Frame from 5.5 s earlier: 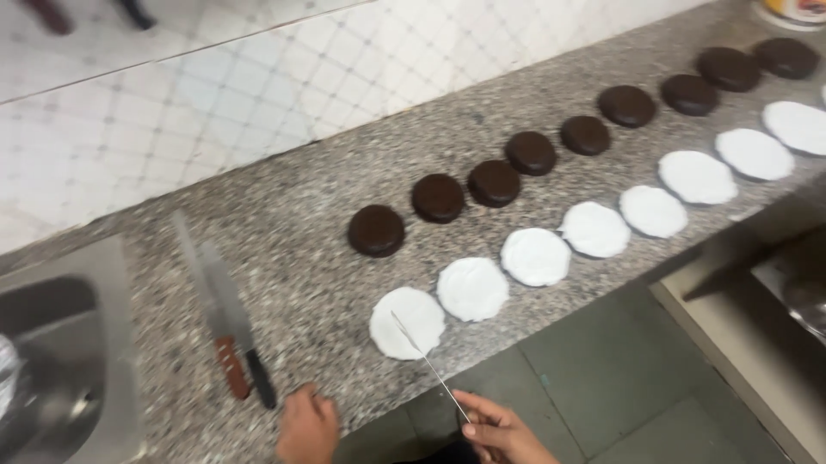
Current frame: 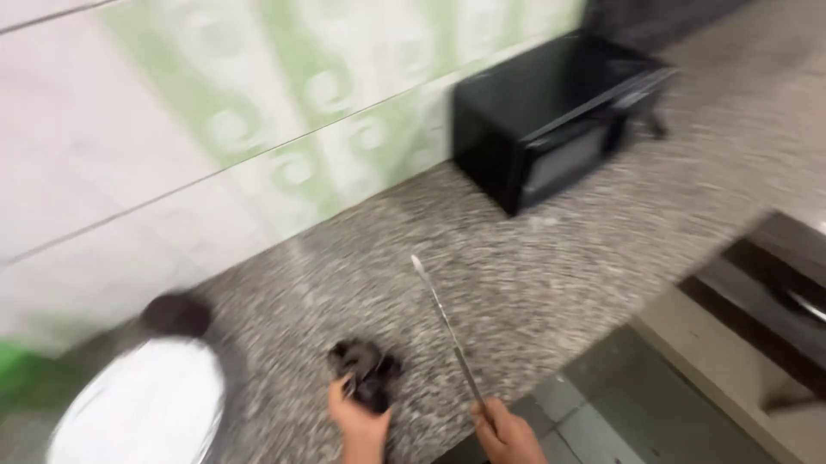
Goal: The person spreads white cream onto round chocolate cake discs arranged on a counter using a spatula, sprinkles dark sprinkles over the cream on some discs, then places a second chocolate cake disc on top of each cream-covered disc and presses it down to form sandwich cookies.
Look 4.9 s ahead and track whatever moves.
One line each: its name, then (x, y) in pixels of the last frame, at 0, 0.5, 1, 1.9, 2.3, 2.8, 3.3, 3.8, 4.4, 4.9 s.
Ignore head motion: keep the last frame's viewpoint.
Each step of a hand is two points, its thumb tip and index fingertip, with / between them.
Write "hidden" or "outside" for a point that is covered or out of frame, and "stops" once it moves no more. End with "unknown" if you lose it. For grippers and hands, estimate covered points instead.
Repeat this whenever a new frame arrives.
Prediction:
black-handled icing spatula: (453, 338) (410, 347) (364, 357) (415, 344) (407, 321) stops
dark crumpled cloth: (365, 371) (326, 368) (388, 378) hidden hidden hidden hidden hidden hidden hidden
left hand: (342, 376)/(354, 359) (325, 350)/(320, 350) (381, 376)/(374, 352) unknown

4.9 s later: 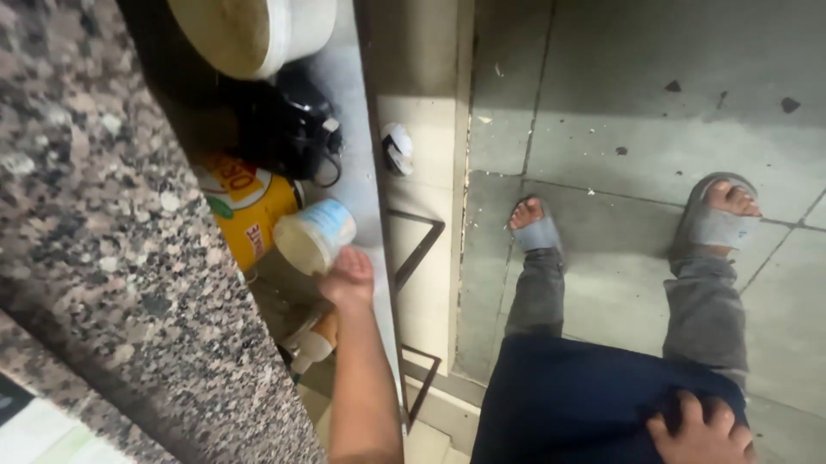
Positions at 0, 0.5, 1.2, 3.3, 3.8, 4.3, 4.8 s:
small white tub with blue label: (314, 236) (304, 285) (284, 300) hidden hidden hidden hidden
white sprinkles bucket with yellow label: (245, 209) (245, 209) (245, 209) hidden (323, 426) outside outside
clear plastic wrap: hidden hidden hidden hidden (358, 375) (467, 407) outside
left hand: (313, 273)/(340, 249) (313, 313)/(316, 297) (315, 198)/(316, 191) (431, 312)/(449, 271) (383, 353)/(392, 342) (496, 413)/(504, 398) outside
right hand: (652, 419)/(686, 397) (672, 414)/(703, 392) (664, 416)/(697, 392) unknown

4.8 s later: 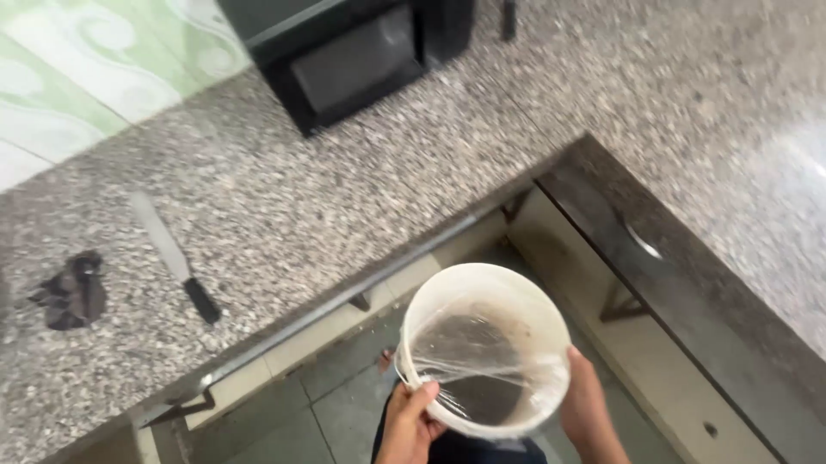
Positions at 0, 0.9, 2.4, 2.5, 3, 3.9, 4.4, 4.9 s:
white sprinkles bucket with yellow label: (483, 351) (169, 159) (101, 116) (101, 116) (101, 116) (101, 116) (101, 116) (125, 131)
clear plastic wrap: (480, 366) (191, 179) (186, 163) (186, 163) (230, 182) (176, 138) (191, 147) (167, 139)
left hand: (427, 387)/(430, 378) (150, 256)/(159, 244) (216, 239)/(219, 229) (219, 238)/(217, 227) (192, 247)/(179, 242) (247, 276)/(243, 275) (293, 298)/(297, 295) (188, 270)/(217, 271)
right hand: (573, 351)/(541, 345) (303, 163)/(312, 146) (264, 232)/(254, 222) (268, 236)/(256, 226) (279, 261)/(283, 242) (237, 135)/(239, 151) (213, 81)/(208, 77) (201, 230)/(182, 208)

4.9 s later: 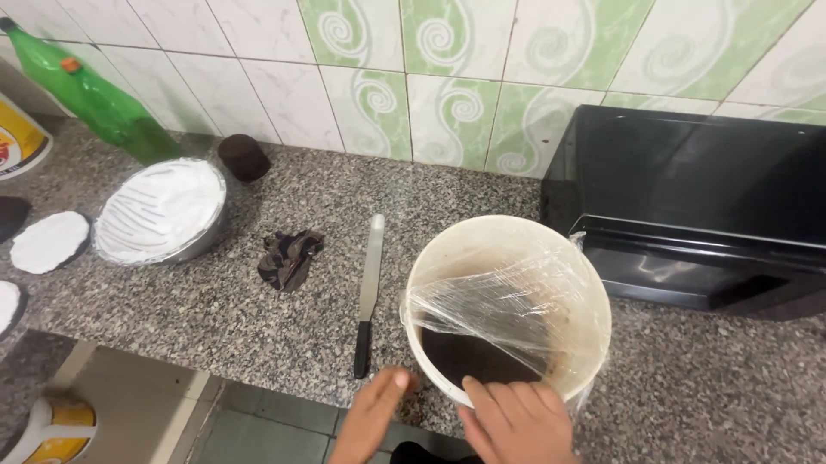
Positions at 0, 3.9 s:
right hand: (471, 413)/(476, 387) (137, 463)/outside

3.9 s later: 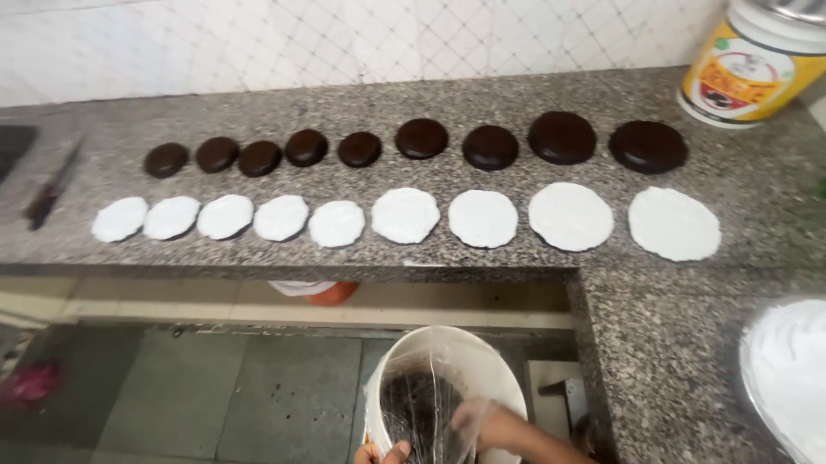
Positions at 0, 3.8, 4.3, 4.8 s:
right hand: (462, 437)/(455, 432) (572, 184)/(568, 184) (585, 194)/(575, 192) (494, 265)/(485, 269)

